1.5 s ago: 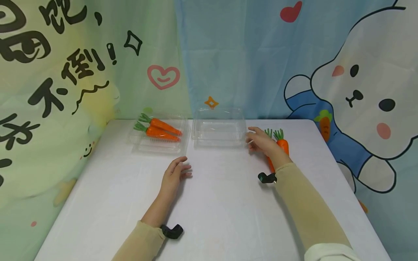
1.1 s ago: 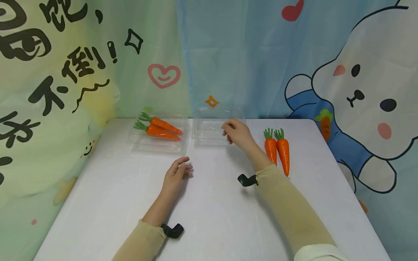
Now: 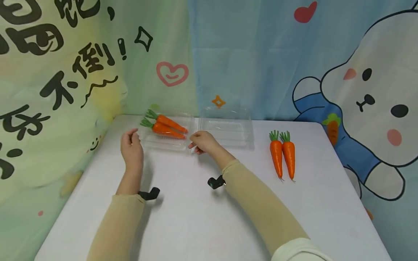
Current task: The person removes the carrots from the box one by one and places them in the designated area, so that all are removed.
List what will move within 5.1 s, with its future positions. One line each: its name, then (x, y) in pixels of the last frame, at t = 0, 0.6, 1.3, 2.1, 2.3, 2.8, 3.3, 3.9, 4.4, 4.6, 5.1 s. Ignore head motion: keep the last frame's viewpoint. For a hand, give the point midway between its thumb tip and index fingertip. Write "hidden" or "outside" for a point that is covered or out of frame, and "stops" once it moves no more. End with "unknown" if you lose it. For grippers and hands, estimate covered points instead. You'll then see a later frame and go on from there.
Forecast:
clear plastic clamshell box: (166, 133) (165, 133) (165, 131) (175, 140) (176, 145) (194, 165) (218, 175) (222, 178) stops
orange toy carrot with green top: (165, 130) (165, 130) (164, 131) (174, 143) (175, 148) (192, 166) (215, 175) (221, 179) stops
orange toy carrot with green top: (168, 123) (169, 123) (168, 123) (175, 133) (176, 137) (192, 154) (215, 163) (221, 167) stops
left hand: (145, 132) (143, 126) (144, 126) (151, 141) (152, 147) (169, 164) (192, 172) stops
right hand: (195, 138) (196, 135) (195, 136) (210, 145) (213, 150) (233, 169) (255, 181) (261, 187) stops

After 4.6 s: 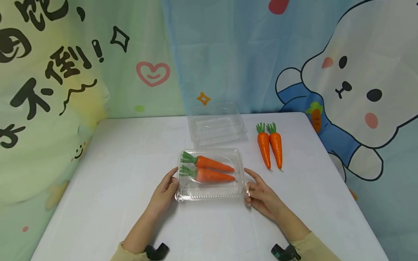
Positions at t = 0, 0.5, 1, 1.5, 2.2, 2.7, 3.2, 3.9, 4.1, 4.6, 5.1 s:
clear plastic clamshell box: (210, 174) (210, 174) (210, 174) (210, 174) (209, 174) (208, 172) (209, 171) (210, 165) stops
right hand: (250, 178) (248, 178) (247, 179) (246, 178) (247, 176) (247, 168) (247, 151) (244, 129) stops

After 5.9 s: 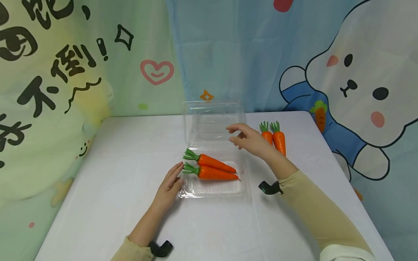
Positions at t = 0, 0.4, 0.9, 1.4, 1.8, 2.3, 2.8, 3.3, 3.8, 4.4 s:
orange toy carrot with green top: (212, 173) (212, 173) (211, 174) (211, 177) (211, 177) (211, 177) (212, 167) (229, 147) (261, 142) (290, 140)
right hand: (232, 134) (220, 153) (215, 168) (213, 174) (212, 174) (212, 173) (213, 163) (229, 141) (262, 133) (293, 132)

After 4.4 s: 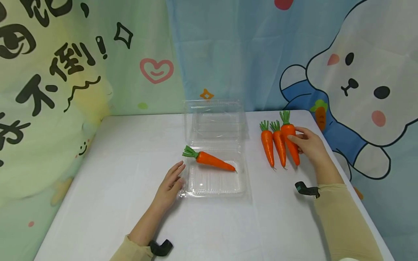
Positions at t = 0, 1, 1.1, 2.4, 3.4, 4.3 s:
orange toy carrot with green top: (290, 139) (291, 145) (291, 145) (296, 146) hidden (295, 146)
right hand: (293, 131) (296, 137) (296, 137) (301, 135) (264, 122) (226, 147)

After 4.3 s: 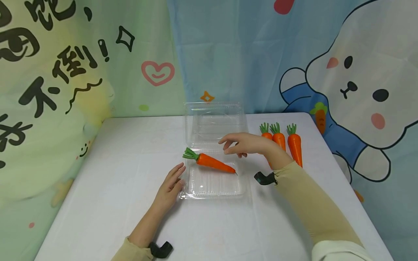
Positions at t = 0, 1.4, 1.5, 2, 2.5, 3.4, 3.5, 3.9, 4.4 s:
orange toy carrot with green top: (210, 162) (209, 164) (209, 164) (208, 165) (207, 164) (232, 140) (238, 142) (260, 152) (266, 169)
right hand: (226, 149) (211, 163) (211, 163) (210, 163) (209, 162) (235, 136) (241, 137) (262, 147) (268, 160)

